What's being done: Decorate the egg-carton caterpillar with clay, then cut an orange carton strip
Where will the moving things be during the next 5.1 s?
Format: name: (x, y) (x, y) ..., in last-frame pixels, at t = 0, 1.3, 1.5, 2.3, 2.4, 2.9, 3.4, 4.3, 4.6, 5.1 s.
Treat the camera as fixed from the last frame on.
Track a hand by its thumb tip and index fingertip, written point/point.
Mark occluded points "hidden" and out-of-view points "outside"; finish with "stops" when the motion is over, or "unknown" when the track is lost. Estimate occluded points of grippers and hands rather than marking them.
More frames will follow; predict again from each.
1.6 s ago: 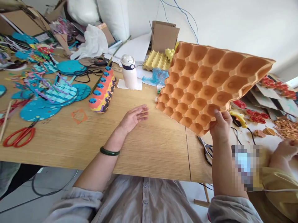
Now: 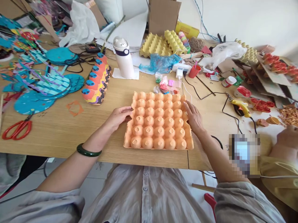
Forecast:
orange egg tray: (159, 121) (159, 119) (158, 118) (153, 117) (153, 116) (154, 123) (154, 124) (152, 124) (151, 124) (150, 123)
left hand: (136, 113)/(135, 109) (134, 109)/(135, 112) (134, 112)/(135, 108) (129, 106)/(129, 99) (135, 101)/(136, 95) (178, 108)/(176, 101) (177, 110)/(179, 99) (175, 111)/(179, 99) (174, 112)/(179, 99) (176, 114)/(182, 103)
right hand: (187, 115)/(183, 102) (182, 114)/(182, 115) (182, 114)/(182, 116) (178, 111)/(178, 113) (178, 111)/(178, 112) (179, 110)/(181, 118) (178, 107)/(182, 116) (180, 108)/(180, 115) (178, 107)/(181, 115) (182, 105)/(184, 113)

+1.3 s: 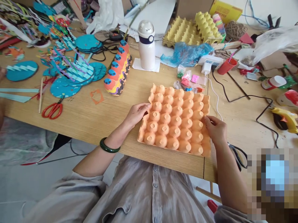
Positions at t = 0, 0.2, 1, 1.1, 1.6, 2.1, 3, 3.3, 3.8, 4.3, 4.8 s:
orange egg tray: (176, 119) (175, 118) (170, 116) (170, 116) (170, 123) (169, 123) (168, 123) stops
left hand: (152, 105)/(153, 108) (151, 109)/(152, 104) (147, 102)/(147, 94) (154, 97)/(156, 90) (200, 110)/(199, 102) (198, 111)/(203, 100) (196, 113)/(203, 100) (195, 114)/(203, 100) (196, 117)/(207, 105) stops
right hand: (203, 117)/(202, 118) (204, 117)/(203, 119) (200, 114)/(198, 115) (200, 114)/(199, 115) (201, 113)/(201, 122) (201, 108)/(203, 119) (203, 110)/(202, 119) (201, 109)/(202, 118) (206, 107)/(207, 116) (210, 107)/(205, 115) (210, 107)/(205, 114)

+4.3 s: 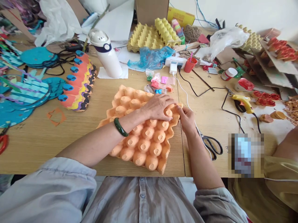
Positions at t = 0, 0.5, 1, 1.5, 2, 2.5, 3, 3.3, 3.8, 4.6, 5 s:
orange egg tray: (140, 127) (141, 128) (141, 129) (143, 132) (138, 126) (141, 126) (142, 128) (138, 122) (144, 123) (142, 123) (135, 122)
left hand: (169, 115)/(174, 105) (170, 115)/(175, 106) (170, 115)/(175, 104) (171, 115)/(177, 102) (167, 114)/(172, 102) (166, 112)/(172, 101) (167, 112)/(173, 99) (165, 112)/(171, 99) (167, 122)/(172, 97) (163, 119)/(169, 100) (160, 120)/(165, 104)
right hand: (177, 105)/(176, 112) (177, 105)/(176, 112) (178, 105)/(175, 111) (178, 105)/(177, 110) (176, 105)/(174, 113) (169, 111)/(170, 117) (172, 113)/(170, 114) (165, 116)/(165, 117) (169, 110)/(171, 116) (168, 115)/(167, 114) (162, 118)/(165, 121)

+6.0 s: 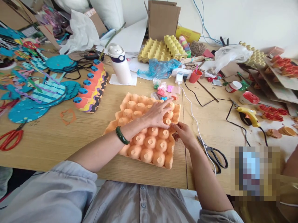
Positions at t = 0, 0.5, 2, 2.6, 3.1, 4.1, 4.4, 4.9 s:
orange egg tray: (145, 128) (146, 129) (149, 127) (150, 127) (147, 123) (143, 125) (140, 126) (138, 127)
left hand: (167, 125)/(172, 112) (169, 125)/(174, 108) (172, 120)/(175, 104) (173, 118)/(176, 101) (169, 129)/(175, 110) (167, 130)/(171, 118) (165, 128)/(169, 118) (164, 130)/(164, 127)
right hand: (169, 123)/(172, 128) (171, 121)/(175, 131) (177, 118)/(172, 125) (178, 117)/(174, 120) (173, 121)/(173, 124) (168, 126)/(175, 132) (167, 126)/(172, 131) (165, 127)/(171, 132)

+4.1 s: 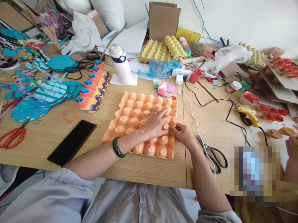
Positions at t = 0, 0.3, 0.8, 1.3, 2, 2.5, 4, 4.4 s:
orange egg tray: (143, 124) (141, 125) (139, 127) (139, 128) (137, 128) (139, 125) (136, 123) (138, 121)
left hand: (167, 129)/(171, 117) (165, 128)/(169, 117) (164, 129)/(164, 126) (164, 129)/(164, 128) (163, 131)/(163, 128) (162, 129)/(164, 127) (160, 127)/(161, 125) (163, 138)/(166, 123)
right hand: (168, 126)/(175, 131) (168, 126)/(172, 131) (166, 126)/(171, 131) (164, 127)/(170, 133) (163, 126)/(168, 134) (165, 125)/(169, 134) (158, 133)/(163, 136) (162, 130)/(168, 135)

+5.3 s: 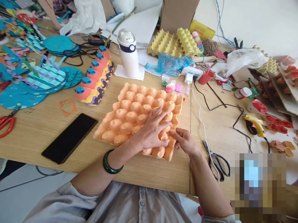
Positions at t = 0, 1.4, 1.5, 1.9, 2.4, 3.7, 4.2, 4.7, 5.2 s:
orange egg tray: (142, 120) (137, 116) (136, 117) (136, 116) (134, 115) (138, 116) (141, 115) (143, 115) (145, 114)
left hand: (166, 139)/(171, 127) (161, 138)/(167, 125) (160, 138)/(167, 124) (159, 135)/(165, 122) (158, 132)/(163, 122) (161, 133)/(163, 132) (167, 131)/(170, 125) (164, 131)/(173, 125) (101, 134)/(81, 113)
right hand: (169, 132)/(173, 137) (163, 136)/(165, 137) (163, 136)/(164, 135) (165, 136)/(162, 126) (159, 140)/(161, 124) (167, 136)/(166, 125) (169, 131)/(171, 122) (173, 129)/(173, 121) (173, 129)/(173, 121)

